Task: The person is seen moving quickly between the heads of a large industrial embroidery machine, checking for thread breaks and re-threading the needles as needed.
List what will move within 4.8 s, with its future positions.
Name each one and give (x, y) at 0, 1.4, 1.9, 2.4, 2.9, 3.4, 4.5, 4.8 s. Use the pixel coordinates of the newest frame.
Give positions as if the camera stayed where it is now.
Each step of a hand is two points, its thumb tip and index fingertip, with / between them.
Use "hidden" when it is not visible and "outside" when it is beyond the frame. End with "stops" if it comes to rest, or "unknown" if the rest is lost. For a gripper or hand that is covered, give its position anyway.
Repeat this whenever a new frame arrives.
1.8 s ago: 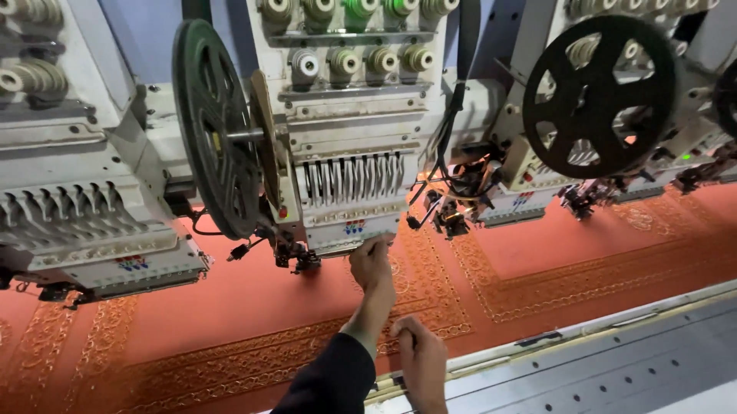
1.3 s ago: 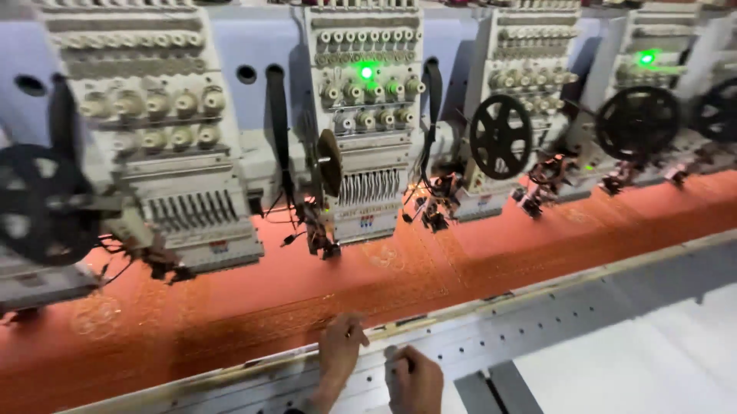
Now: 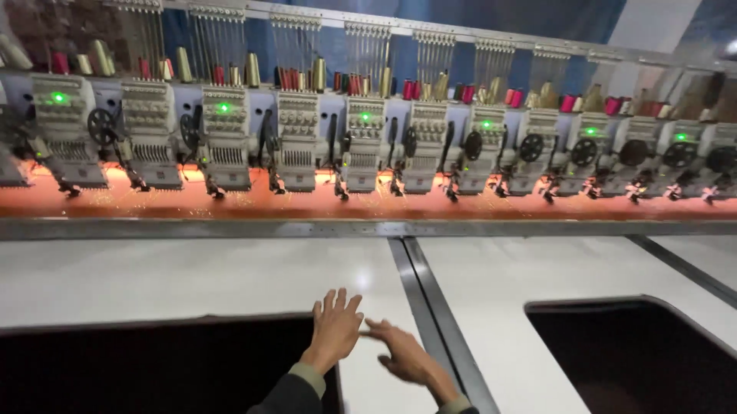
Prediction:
thin gold embroidery thread: hidden hidden hidden hidden (409, 224) (408, 220) (410, 208) (411, 208)
left hand: (358, 315)/(358, 297) (494, 306)/(481, 294) (462, 280)/(451, 268) (422, 244)/(424, 245) (406, 224)/(411, 223) (405, 219)/(411, 220) (403, 209)/(412, 210) (407, 208)/(412, 208)
right hand: (385, 359)/(357, 331) (552, 325)/(543, 299) (493, 280)/(489, 260) (437, 252)/(438, 243) (425, 257)/(425, 241) (427, 257)/(425, 242) (426, 248)/(417, 251) (429, 242)/(423, 246)

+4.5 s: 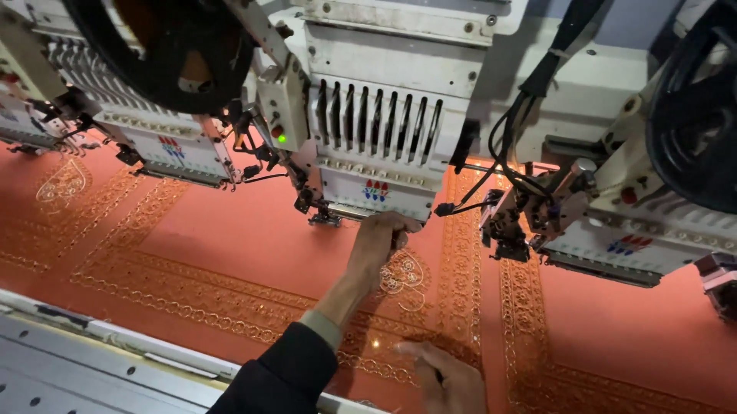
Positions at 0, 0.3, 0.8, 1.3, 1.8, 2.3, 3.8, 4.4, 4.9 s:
thin gold embroidery thread: hidden hidden hidden hidden (572, 260) (584, 264) (601, 254) hidden hidden
left hand: (393, 222)/(417, 232) (408, 220)/(422, 223) (443, 307)/(452, 307) (536, 337)/(545, 340) (568, 264)/(582, 257) (576, 259)/(589, 271) (587, 256)/(604, 256) outside outside
right hand: (421, 358)/(397, 351) (434, 350)/(411, 354) (499, 352)/(482, 339) (592, 362)/(577, 353) (604, 363)/(579, 348) (609, 384)/(587, 363) (604, 367)/(585, 371) (597, 407)/(574, 408) unknown

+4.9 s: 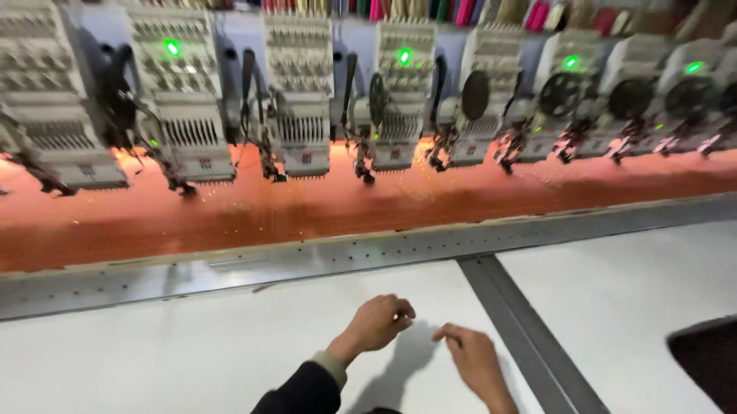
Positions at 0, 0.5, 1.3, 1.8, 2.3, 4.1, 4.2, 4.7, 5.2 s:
left hand: (407, 318)/(410, 321) (346, 400)/(349, 394) outside outside/(521, 386) (577, 384)/(546, 370) (475, 347)/(472, 328) (471, 336)/(468, 317) (417, 241)/(417, 238) (393, 194)/(396, 199)
right hand: (453, 341)/(433, 342) outside outside outside outside/(620, 369) (495, 320)/(481, 300) (494, 315)/(481, 294) (431, 257)/(425, 242) (408, 236)/(408, 218)

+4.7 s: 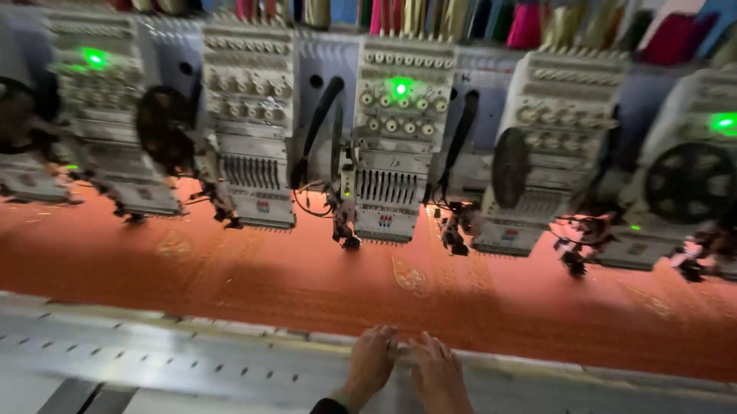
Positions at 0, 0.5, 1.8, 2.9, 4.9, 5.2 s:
thin gold embroidery thread: hidden (401, 254) (402, 274) hidden hidden hidden
thin gold embroidery thread: hidden hidden hidden hidden (478, 260) (482, 240)
left hand: (394, 342)/(397, 334) (402, 255)/(403, 263) (396, 268)/(403, 272) (485, 302)/(486, 303) (473, 258)/(481, 263) (480, 239)/(481, 244)
right hand: (409, 370)/(410, 342) (399, 319)/(406, 295) (399, 329)/(390, 333) (503, 326)/(494, 316) (475, 330)/(462, 328) (484, 312)/(470, 309)

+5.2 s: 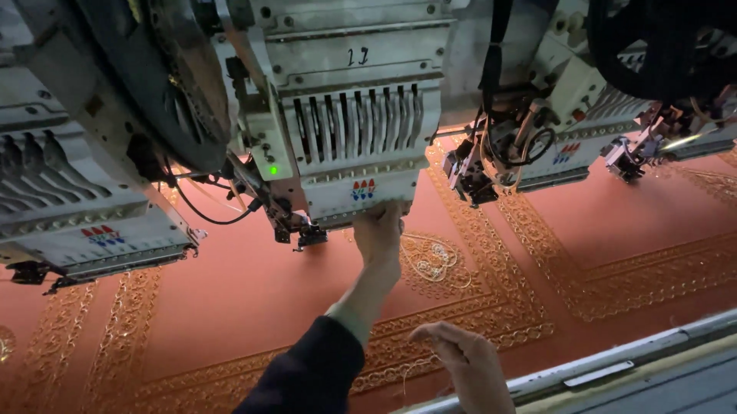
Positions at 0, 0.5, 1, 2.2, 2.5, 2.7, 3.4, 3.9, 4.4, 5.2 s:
left hand: (398, 208)/(401, 217) outside outside unknown
right hand: (431, 339)/(408, 338) (446, 404)/(433, 413) outside unknown

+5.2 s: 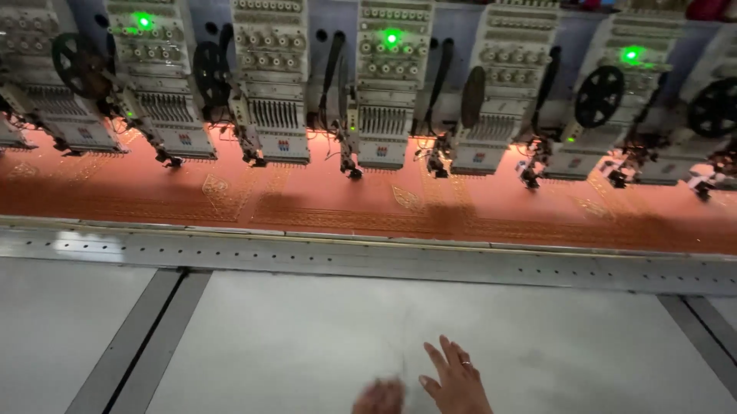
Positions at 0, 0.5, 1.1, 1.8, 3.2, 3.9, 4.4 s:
right hand: (421, 375)/(426, 345) (441, 386)/(444, 355) (404, 273)/(415, 252) (393, 243)/(400, 219) (398, 235)/(390, 229) (430, 227)/(423, 221) (482, 224)/(475, 220)

